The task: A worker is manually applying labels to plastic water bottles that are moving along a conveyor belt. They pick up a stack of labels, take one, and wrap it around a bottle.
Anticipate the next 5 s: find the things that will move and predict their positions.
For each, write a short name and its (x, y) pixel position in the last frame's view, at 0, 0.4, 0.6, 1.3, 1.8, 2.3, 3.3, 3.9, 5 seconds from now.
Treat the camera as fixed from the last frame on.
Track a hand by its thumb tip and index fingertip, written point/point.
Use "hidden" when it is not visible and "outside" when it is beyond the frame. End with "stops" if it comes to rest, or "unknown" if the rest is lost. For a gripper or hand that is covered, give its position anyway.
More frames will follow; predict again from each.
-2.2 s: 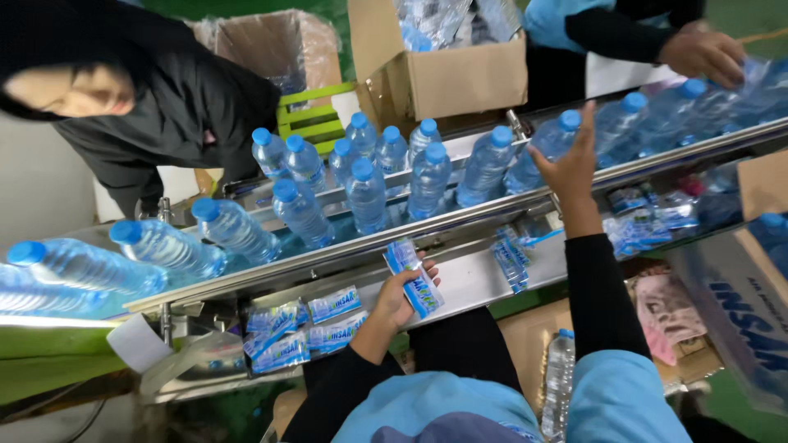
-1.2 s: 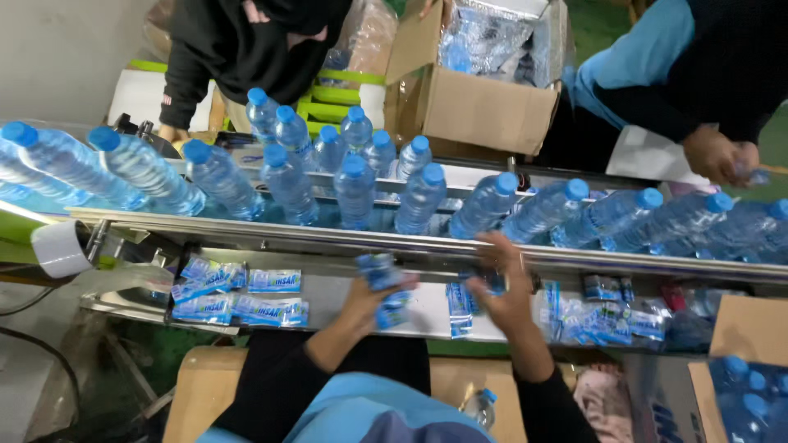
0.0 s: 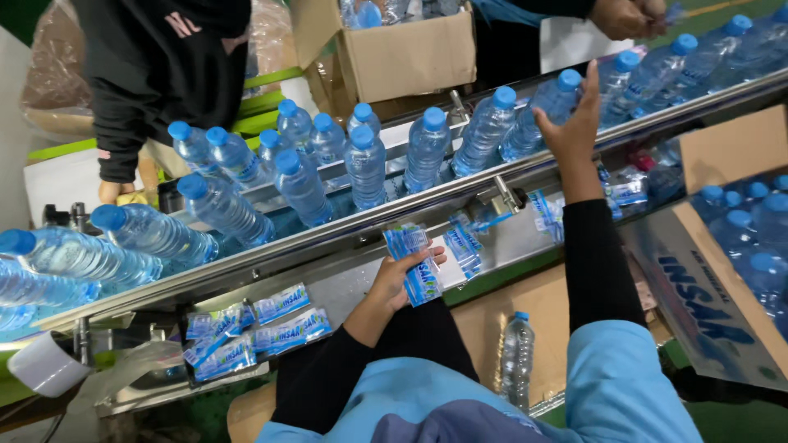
stack of blue labels: (414, 265) (426, 250) (446, 233) (426, 256) (430, 236) (443, 239) (434, 223) (430, 227) (422, 232)
left hand: (429, 257)/(435, 250) (445, 241)/(444, 235) (462, 222)/(459, 225) (430, 233)/(443, 243) (446, 233)/(445, 219) (466, 211)/(459, 212) (455, 207)/(453, 207) (441, 205)/(452, 199) (425, 201)/(444, 202)
right hand: (532, 106)/(597, 54) (548, 106)/(633, 46) (592, 89)/(690, 57) (511, 122)/(519, 125) (517, 100)/(552, 56) (462, 229)/(467, 220) (506, 142)/(577, 112) (473, 116)/(487, 111) (476, 124)/(481, 122)

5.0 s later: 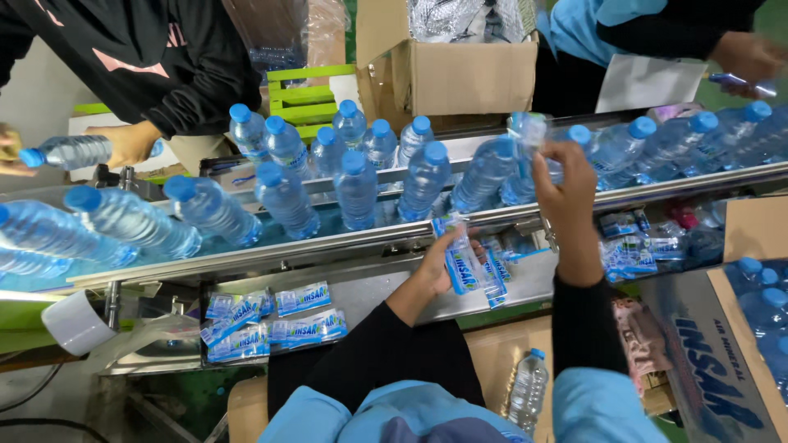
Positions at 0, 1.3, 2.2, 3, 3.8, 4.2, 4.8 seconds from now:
stack of blue labels: (458, 255) (472, 241) (470, 248) (456, 257) (472, 250) (474, 237) (473, 252)
left hand: (468, 224)/(484, 228) (497, 224)/(493, 235) (494, 240)/(497, 231) (466, 228)/(479, 238) (492, 249)/(492, 236) (501, 224)/(489, 233) (481, 218)/(497, 233)
right hand: (537, 159)/(543, 157) (597, 181)/(692, 168) (534, 166)/(617, 123) (507, 132)/(514, 120) (539, 148)/(628, 108) (492, 250)/(508, 228) (546, 135)/(556, 134)

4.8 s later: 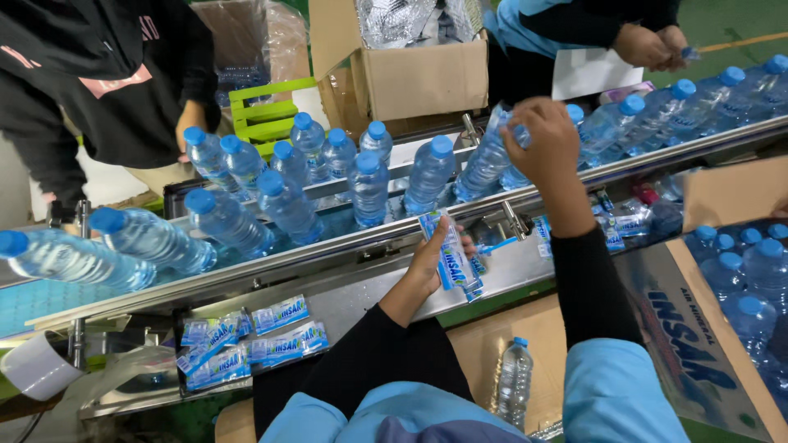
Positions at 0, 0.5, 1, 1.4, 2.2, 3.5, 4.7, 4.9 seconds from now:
stack of blue labels: (446, 250) (449, 248) (452, 250) (450, 253) (456, 256) (500, 231) (502, 227) (507, 224)
single blue label sleeve: hidden hidden (456, 227) (504, 198) (580, 113) hidden hidden hidden
left hand: (448, 216)/(467, 229) (466, 246)/(468, 229) (472, 227)/(463, 241) (451, 219)/(468, 240) (457, 229)/(474, 242) (525, 219)/(514, 223) (524, 217)/(515, 215) (533, 212)/(522, 212)
right hand: (500, 130)/(509, 128) (521, 156)/(606, 119) (462, 244)/(472, 220) (523, 174)/(523, 185) (568, 125)/(577, 131) (522, 238)/(536, 207) (545, 200)/(567, 174) (544, 202)/(550, 201)

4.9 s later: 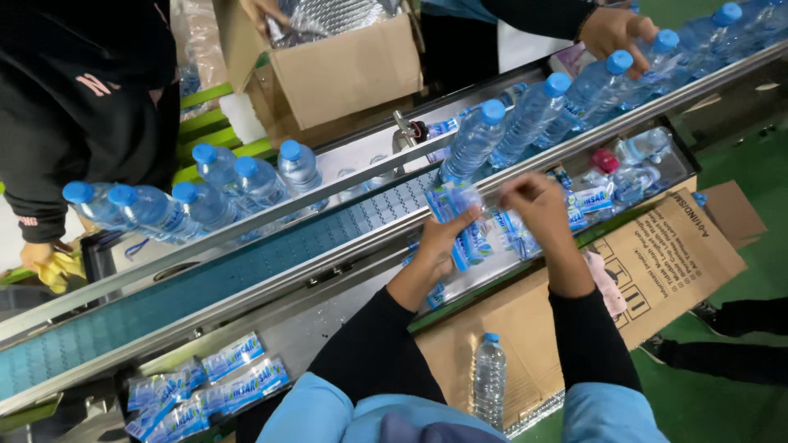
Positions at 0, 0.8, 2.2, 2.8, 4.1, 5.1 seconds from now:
stack of blue labels: (458, 226) (447, 231) (316, 309) (279, 378) outside (161, 303)
clear water bottle with blue cap: (489, 379) (489, 379) (489, 379) (510, 356) (317, 99) (301, 133)
left hand: (482, 211)/(474, 210) (465, 208)/(471, 215) (307, 297)/(325, 298) (269, 367)/(292, 358) outside (163, 321)/(157, 301)
right hand: (495, 197)/(501, 195) (580, 66)/(588, 70) (555, 269)/(611, 249) (482, 354)/(522, 351) (293, 109)/(321, 74) (392, 347)/(413, 321)

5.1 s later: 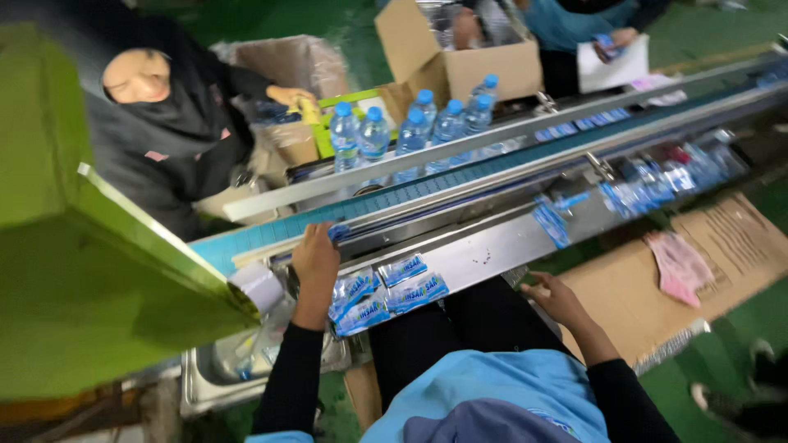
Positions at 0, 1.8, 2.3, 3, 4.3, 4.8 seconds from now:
stack of blue labels: (332, 234) (350, 299) (414, 330) (462, 326) (392, 345) (410, 321)
left hand: (329, 251)/(332, 231) (367, 295)/(356, 282) (427, 331)/(430, 318) (472, 324)/(474, 311) (401, 339)/(401, 326) (417, 312)/(415, 304)
right hand: (516, 292)/(526, 278) (375, 311)/(367, 299) (399, 380)/(402, 375) (564, 353)/(565, 347) (545, 351)/(565, 313) (541, 316)/(551, 316)

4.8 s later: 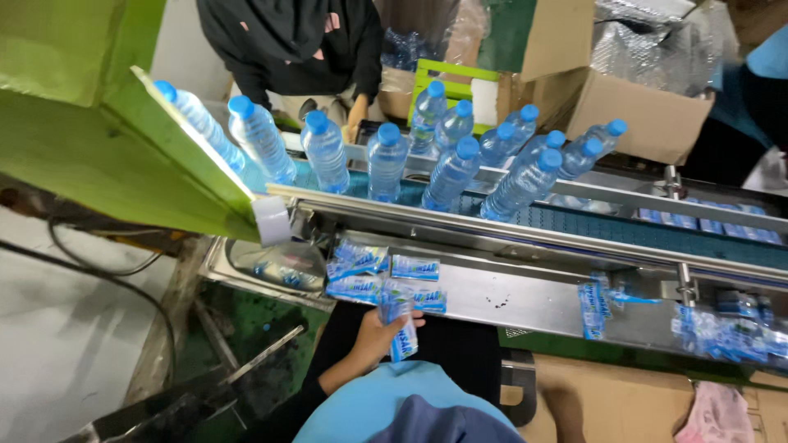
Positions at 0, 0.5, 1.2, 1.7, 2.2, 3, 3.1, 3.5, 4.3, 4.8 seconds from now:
stack of blue labels: (400, 322) (452, 279) (448, 283) (441, 287) (441, 290) (434, 274) (440, 272) (453, 271) (468, 272) (520, 248)
clear water bottle with blue cap: (451, 176) (451, 176) (568, 183) (682, 245) (605, 289) (587, 291) stops
single blue label sleeve: hidden (473, 275) (589, 164) (731, 265) (631, 285) (616, 167) (627, 173) (621, 177) (669, 183) hidden
left hand: (409, 320)/(414, 309) (478, 278)/(466, 278) (456, 262)/(471, 276) (450, 270)/(460, 280) (454, 271)/(464, 282) (446, 265)/(455, 265) (453, 262)/(462, 262) (468, 259)/(477, 261) (483, 263)/(492, 265) (542, 256)/(537, 249)
right hand: (535, 385)/(546, 390) (487, 290)/(494, 290) (571, 180)/(581, 165) (720, 269)/(751, 266) (631, 282)/(641, 284) (613, 190)/(630, 184) (635, 188)/(640, 191) (642, 183)/(635, 196) (665, 196)/(678, 189) (650, 229)/(743, 214)

